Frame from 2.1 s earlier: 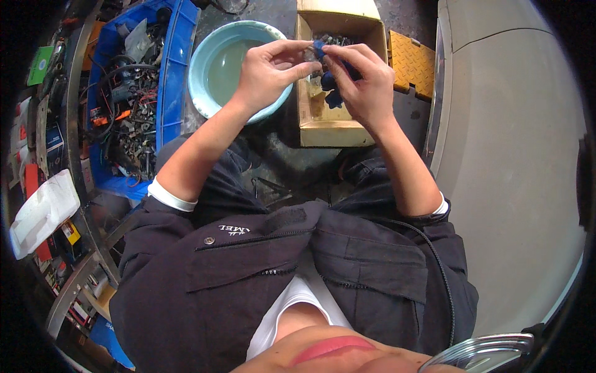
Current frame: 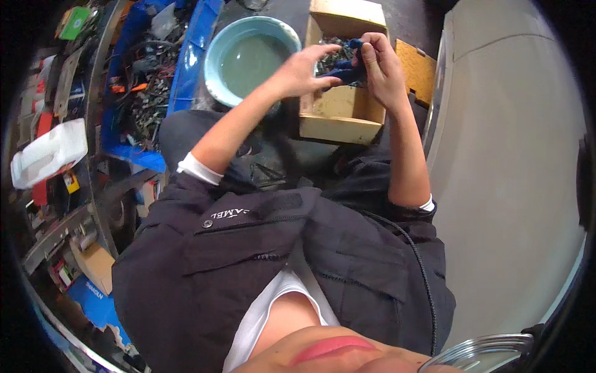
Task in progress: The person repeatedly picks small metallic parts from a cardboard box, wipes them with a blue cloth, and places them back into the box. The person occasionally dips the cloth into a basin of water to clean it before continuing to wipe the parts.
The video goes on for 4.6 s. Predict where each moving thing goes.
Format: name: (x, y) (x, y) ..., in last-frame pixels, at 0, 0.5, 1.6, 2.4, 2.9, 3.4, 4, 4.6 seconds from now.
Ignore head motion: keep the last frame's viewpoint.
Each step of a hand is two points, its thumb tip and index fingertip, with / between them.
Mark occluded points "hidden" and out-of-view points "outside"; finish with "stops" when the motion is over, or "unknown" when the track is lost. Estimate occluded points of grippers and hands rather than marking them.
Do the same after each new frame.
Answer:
blue cloth: (346, 69) (374, 108) (377, 101) (321, 66) (330, 62) (322, 65) (321, 70) (323, 74)
long steel hex bolt: hidden hidden (358, 62) (314, 54) (315, 41) (316, 39) (315, 46) (315, 50)
left hand: (333, 73)/(332, 47) (345, 98)/(352, 90) (357, 66)/(350, 67) (309, 82)/(327, 30) (314, 67)/(322, 21) (310, 58)/(321, 20) (313, 67)/(322, 29) (311, 67)/(319, 33)
right hand: (362, 44)/(360, 43) (388, 84)/(391, 82) (384, 78)/(389, 70) (322, 55)/(311, 42) (328, 44)/(341, 28) (324, 50)/(321, 41) (323, 57)/(317, 49) (330, 63)/(318, 53)

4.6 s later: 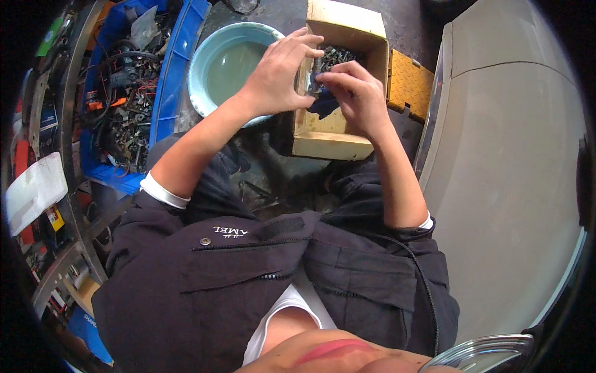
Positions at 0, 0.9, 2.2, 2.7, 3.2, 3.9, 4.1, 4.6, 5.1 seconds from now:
blue cloth: (324, 103) (325, 105) (328, 104) (327, 105) (328, 116) (343, 106) (352, 98) (340, 83) (345, 80)
long steel hex bolt: (315, 74) (316, 75) (318, 77) (317, 73) (329, 74) (325, 112) (330, 134) (322, 110) (317, 101)
left hand: (308, 92)/(321, 54) (309, 93)/(323, 54) (310, 95)/(329, 55) (309, 90)/(324, 51) (317, 97)/(335, 53) (315, 134)/(338, 88) (312, 147)/(340, 110) (306, 124)/(331, 90) (306, 115)/(325, 80)
right hand: (331, 89)/(319, 79) (331, 89)/(322, 81) (337, 92)/(328, 85) (334, 91)/(328, 84) (324, 89)/(327, 90) (355, 76)/(358, 69) (353, 78)/(362, 60) (352, 79)/(356, 65) (352, 93)/(356, 87)

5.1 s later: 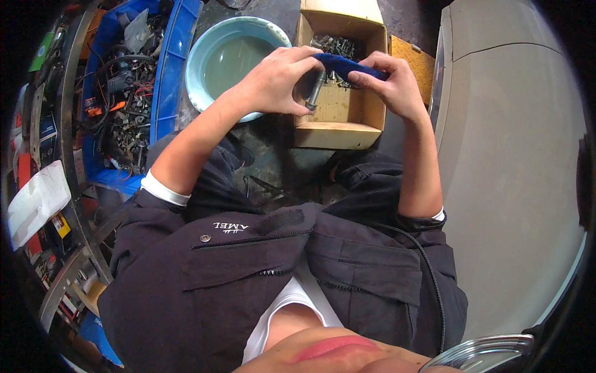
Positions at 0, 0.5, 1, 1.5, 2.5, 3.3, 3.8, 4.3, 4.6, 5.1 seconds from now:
blue cloth: (343, 67) (337, 76) (325, 75) (332, 85) (319, 97) (321, 72) (329, 85) (329, 88) (329, 91) (333, 91)
long steel hex bolt: (316, 90) (316, 66) (314, 79) (318, 81) (321, 68) (315, 56) (315, 49) (315, 53) (317, 60) (319, 65)
left hand: (305, 105)/(322, 68) (317, 88)/(318, 43) (310, 92)/(316, 51) (314, 93)/(320, 52) (319, 89)/(321, 44) (314, 72)/(318, 30) (310, 68)/(313, 29) (309, 70)/(313, 32) (316, 80)/(319, 38) (314, 81)/(323, 43)
right hand: (351, 79)/(355, 74) (345, 70)/(340, 59) (325, 75)/(321, 63) (335, 77)/(325, 61) (330, 78)/(314, 63) (330, 62)/(323, 49) (332, 63)/(325, 52) (327, 67)/(327, 56) (330, 70)/(327, 60) (326, 66)/(325, 60)

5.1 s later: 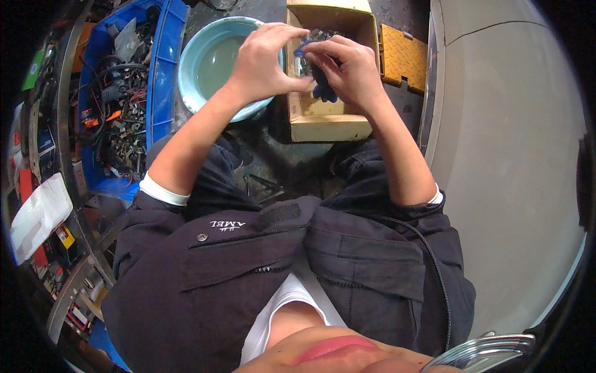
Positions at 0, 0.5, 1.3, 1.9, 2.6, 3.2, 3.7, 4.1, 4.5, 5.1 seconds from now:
long steel hex bolt: (305, 58) (301, 62) (311, 61) (311, 65) (302, 57) (303, 62) (318, 56) (307, 45) (305, 50) (306, 53)
left hand: (302, 74)/(307, 35) (296, 74)/(303, 36) (305, 86)/(310, 38) (305, 84)/(303, 40) (306, 78)/(297, 36) (306, 82)/(296, 48) (306, 65)/(312, 36) (301, 52)/(307, 39) (300, 54)/(304, 43) (298, 56)/(305, 46)
right hand: (311, 57)/(310, 52) (309, 64)/(304, 57) (313, 68)/(309, 59) (319, 52)/(325, 35) (314, 72)/(303, 64) (316, 75)/(300, 55) (317, 68)/(311, 49) (319, 61)/(315, 41) (319, 62)/(316, 39) (317, 60)/(317, 49)

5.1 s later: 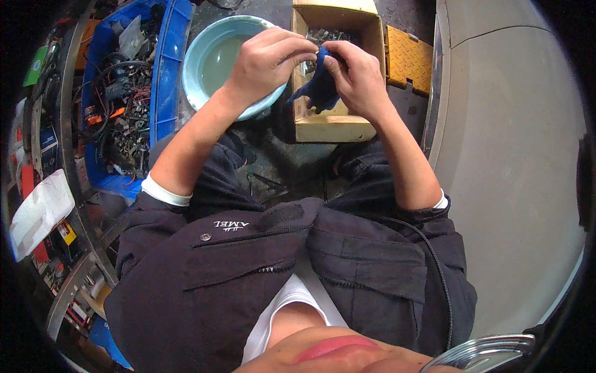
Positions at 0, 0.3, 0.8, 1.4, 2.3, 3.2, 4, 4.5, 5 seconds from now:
blue cloth: (320, 86) (321, 83) (318, 76) (324, 93) (319, 94) (327, 79) (315, 90) (342, 78) (322, 92)
long steel hex bolt: (314, 53) (311, 54) (306, 52) (307, 59) (309, 70) (310, 45) (311, 51) (302, 48) (311, 52)
left hand: (306, 57)/(312, 47) (301, 53)/(310, 43) (296, 55)/(301, 53) (316, 63)/(312, 62) (303, 63)/(301, 66) (300, 43)/(304, 47) (304, 46)/(306, 45) (293, 42)/(307, 57) (305, 48)/(310, 54)
right hand: (324, 61)/(325, 49) (324, 61)/(325, 49) (320, 63)/(318, 48) (331, 50)/(318, 68) (318, 71)/(322, 71) (321, 62)/(326, 43) (323, 65)/(323, 50) (350, 50)/(346, 39) (320, 67)/(317, 43)

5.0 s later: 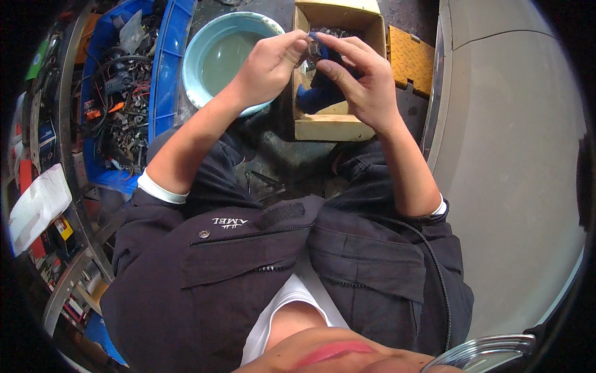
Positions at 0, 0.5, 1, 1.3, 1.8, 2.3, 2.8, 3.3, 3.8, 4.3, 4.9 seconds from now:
blue cloth: (322, 90) (334, 80) (325, 90) (331, 83) (327, 87) (328, 74) (321, 79) (323, 94) (316, 86) (315, 87) (314, 95)
long steel hex bolt: (312, 49) (310, 54) (308, 52) (312, 55) (312, 54) (308, 45) (307, 38) (308, 53) (307, 57) (304, 57) (309, 55)
left hand: (307, 45)/(311, 52) (305, 49)/(316, 65) (302, 46)/(318, 62) (304, 48)/(320, 61) (308, 46)/(313, 56) (312, 48)/(311, 39) (309, 46)/(313, 35) (301, 43)/(317, 37) (304, 44)/(312, 46) (309, 47)/(306, 52) (295, 42)/(313, 40)
right hand: (321, 65)/(318, 40) (328, 62)/(328, 47) (328, 64)/(328, 46) (329, 62)/(331, 44) (321, 67)/(323, 58) (335, 53)/(328, 33) (316, 69)/(323, 52) (316, 85)/(321, 75) (310, 90)/(315, 69) stops

